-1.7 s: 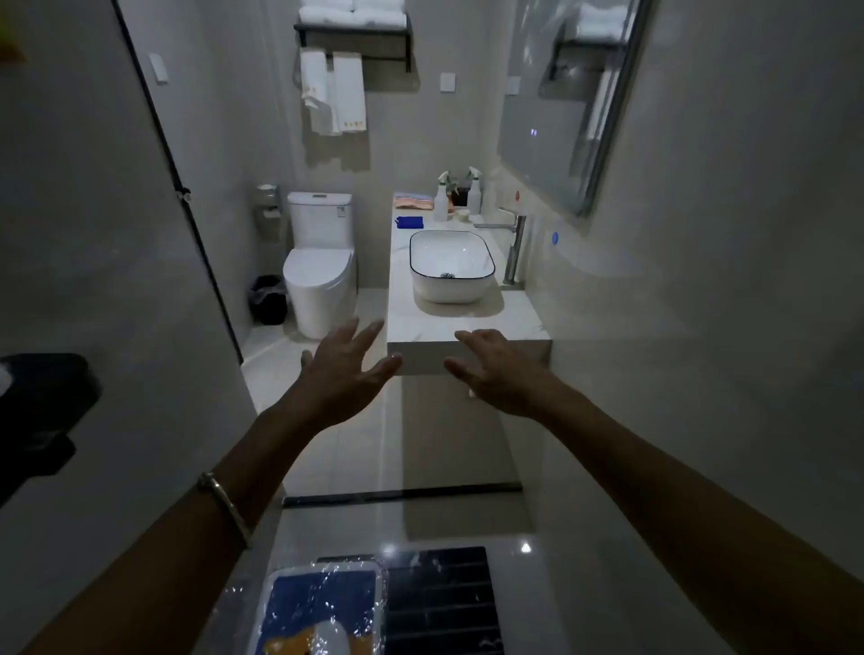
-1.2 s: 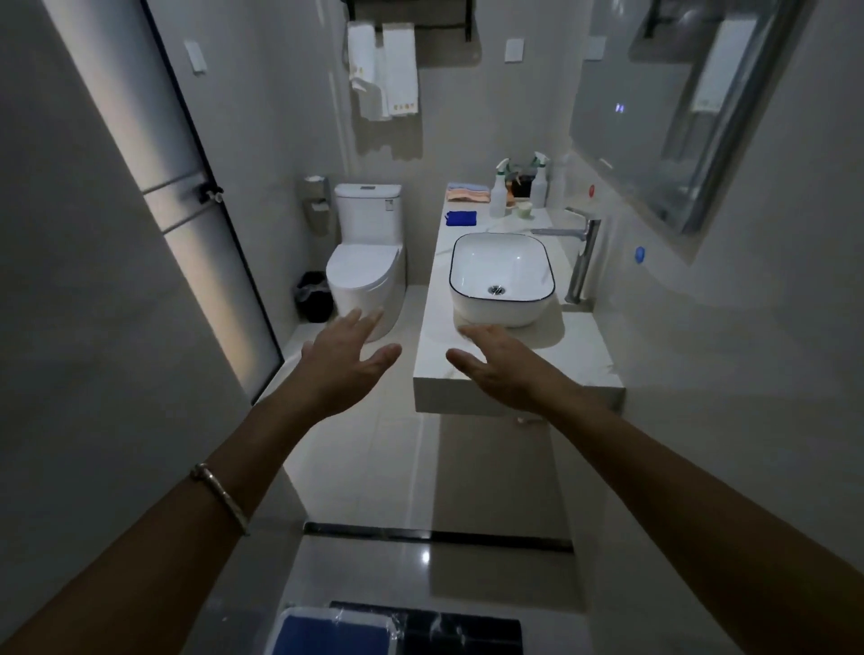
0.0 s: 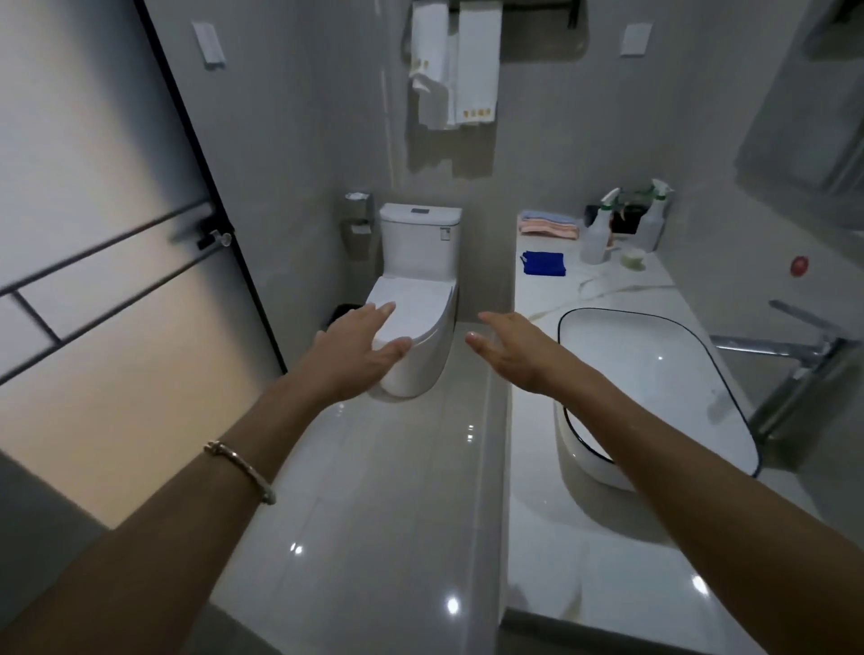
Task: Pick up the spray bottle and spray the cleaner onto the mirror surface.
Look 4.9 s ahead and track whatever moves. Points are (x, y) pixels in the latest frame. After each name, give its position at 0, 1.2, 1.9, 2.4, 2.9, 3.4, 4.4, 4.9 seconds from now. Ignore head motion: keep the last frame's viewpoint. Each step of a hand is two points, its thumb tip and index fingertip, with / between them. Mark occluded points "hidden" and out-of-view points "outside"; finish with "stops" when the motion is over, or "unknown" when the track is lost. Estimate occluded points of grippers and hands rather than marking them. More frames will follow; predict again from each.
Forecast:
white spray bottle with green nozzle: (597, 232) (597, 232) (597, 232) (597, 232) (612, 215) (624, 211) (729, 21) outside
left hand: (406, 335)/(389, 296) (395, 187)/(391, 177) (523, 173)/(529, 167) (586, 191)/(590, 192) (620, 201)/(617, 200) (647, 177)/(642, 180) outside outside
right hand: (467, 335)/(477, 313) (411, 196)/(420, 194) (533, 184)/(546, 182) (600, 207)/(615, 210) (627, 219)/(643, 223) (618, 193)/(654, 188) outside outside

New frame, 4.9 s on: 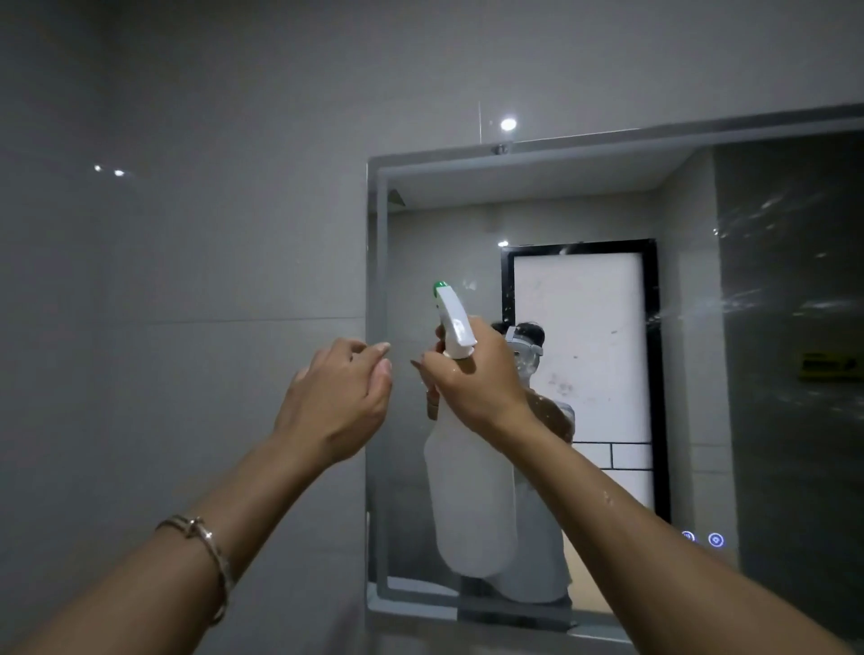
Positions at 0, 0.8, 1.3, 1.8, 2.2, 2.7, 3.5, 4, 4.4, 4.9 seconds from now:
white spray bottle with green nozzle: (468, 446) (466, 531) (557, 548) outside outside outside outside outside outside outside
left hand: (387, 353)/(387, 336) (347, 372)/(362, 345) (407, 380)/(407, 344) (665, 395)/(628, 361) (783, 410)/(732, 376) outside outside outside outside outside
right hand: (424, 357)/(434, 348) (428, 377)/(436, 394) (498, 378)/(517, 404) (756, 391)/(785, 398) outside outside outside outside outside outside

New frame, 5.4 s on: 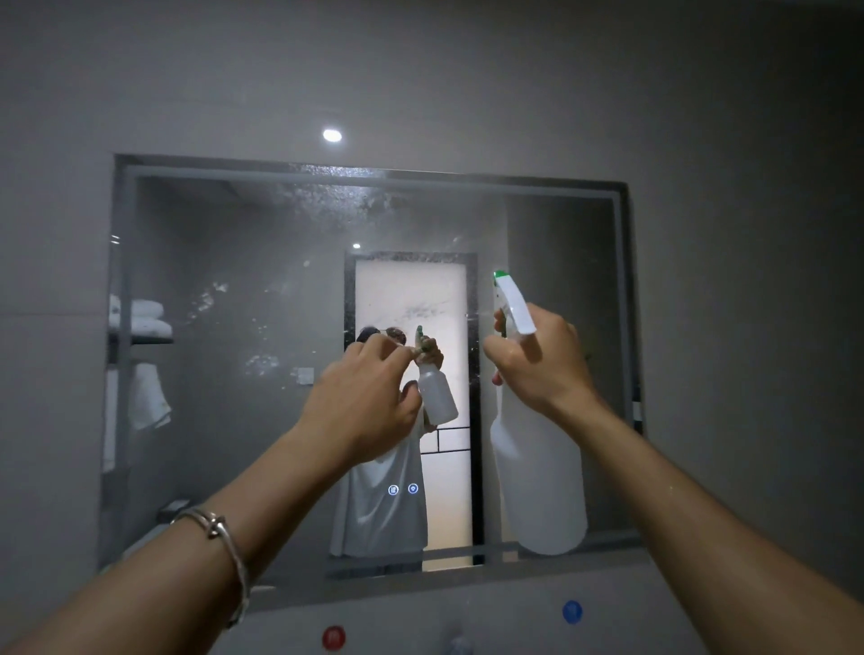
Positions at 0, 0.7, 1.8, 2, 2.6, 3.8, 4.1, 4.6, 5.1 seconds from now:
white spray bottle with green nozzle: (533, 429) (315, 472) (92, 572) (103, 584) (109, 605) (554, 589) (644, 583) (727, 578) (821, 616)
left hand: (417, 371)/(420, 341) (221, 392)/(225, 359) (6, 460)/(25, 408) outside/(7, 426) outside/(23, 435) (439, 474)/(439, 433) (518, 471)/(508, 434) (614, 478)/(597, 436) (688, 507)/(664, 461)
right hand: (489, 339)/(498, 344) (271, 381)/(287, 388) (81, 436)/(74, 448) (63, 459)/(76, 464) (86, 482)/(102, 483) (507, 473)/(513, 478) (590, 455)/(593, 456) (680, 454)/(679, 448) (769, 488)/(759, 476)

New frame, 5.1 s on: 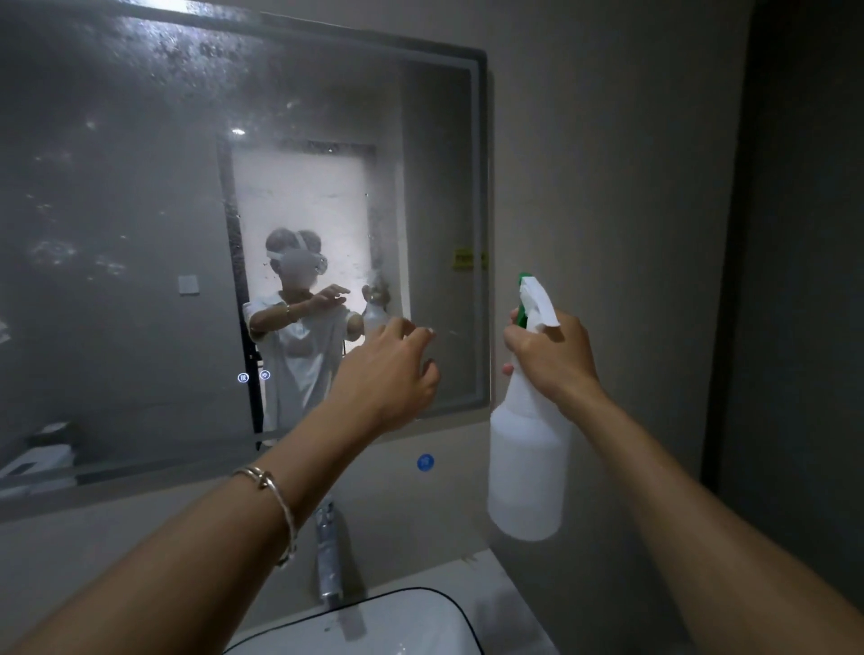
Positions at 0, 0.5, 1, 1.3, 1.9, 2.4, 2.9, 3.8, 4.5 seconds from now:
white spray bottle with green nozzle: (529, 420) (535, 478) (466, 508) (370, 516) (130, 568) outside outside outside outside
left hand: (438, 349)/(435, 316) (436, 380)/(433, 346) (348, 396)/(347, 361) (240, 405)/(243, 370) outside outside outside outside outside
right hand: (511, 331)/(510, 323) (508, 385)/(505, 382) (432, 415)/(430, 416) (339, 423)/(337, 421) (86, 459)/(101, 470) outside outside outside outside/(1, 629)

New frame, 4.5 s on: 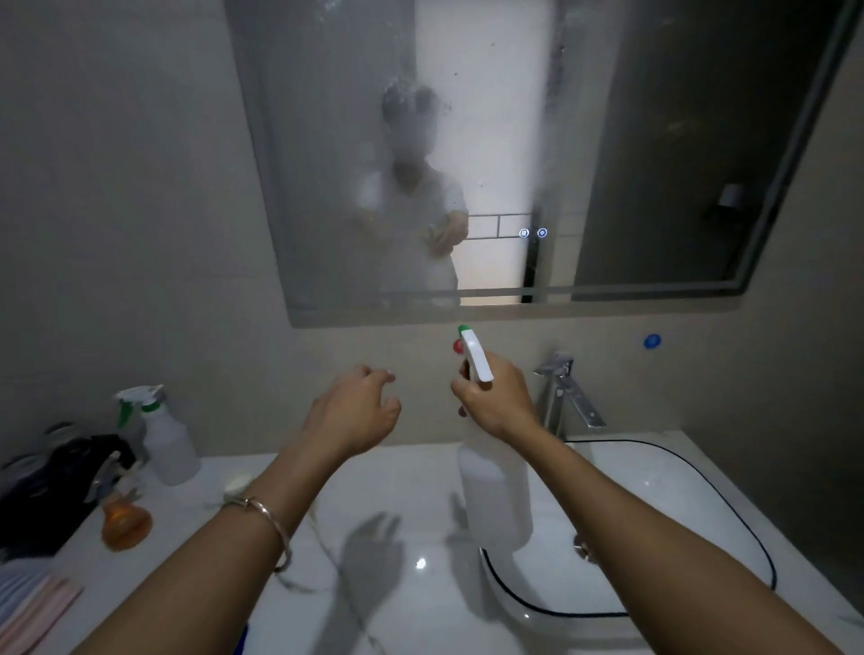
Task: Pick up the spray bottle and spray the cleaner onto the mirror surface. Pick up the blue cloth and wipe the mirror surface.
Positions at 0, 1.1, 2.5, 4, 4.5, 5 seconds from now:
white spray bottle with green nozzle: (490, 452) (757, 461) (742, 330) (147, 524) stops
dark blue cloth: (243, 640) (243, 640) (243, 640) (243, 640) (243, 640) outside
left hand: (394, 392)/(390, 370) (665, 379)/(655, 354) (655, 298)/(649, 266) (75, 577)/(71, 561) (137, 628)/(132, 611) outside/(127, 643)
right hand: (459, 382)/(465, 384) (721, 382)/(724, 379) (713, 267)/(703, 263) (112, 503)/(143, 477) (189, 589)/(224, 565) (212, 637)/(216, 630)

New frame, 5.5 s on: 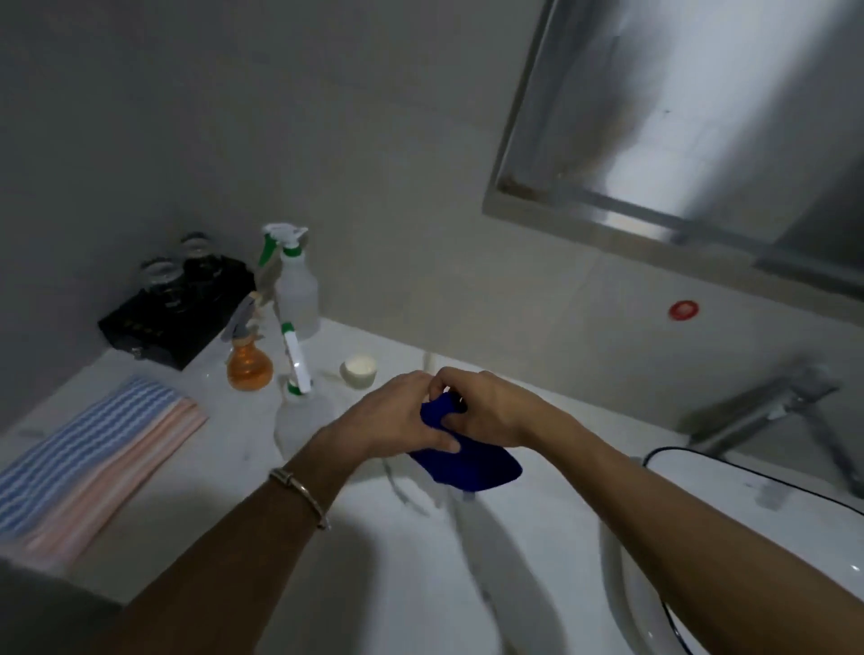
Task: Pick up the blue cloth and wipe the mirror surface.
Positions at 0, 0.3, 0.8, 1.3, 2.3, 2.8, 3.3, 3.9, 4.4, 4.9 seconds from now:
dark blue cloth: (460, 443) (606, 352) (657, 275) (566, 168) (578, 122) (565, 137) (558, 131) outside (587, 70) (561, 146)
left hand: (458, 446)/(454, 404) (594, 315)/(581, 313) (585, 225)/(574, 225) (518, 135)/(505, 131) (532, 176)/(563, 112) (525, 204)/(542, 133) (516, 201)/(536, 132) (575, 22)/outside (545, 118)/(561, 50) (526, 194)/(535, 146)
right hand: (448, 414)/(433, 400) (584, 296)/(593, 263) (638, 265)/(641, 250) (590, 155)/(600, 151) (549, 210)/(580, 129) (528, 198)/(567, 125) (531, 176)/(558, 124) outside (559, 112)/(588, 53) (533, 192)/(556, 149)

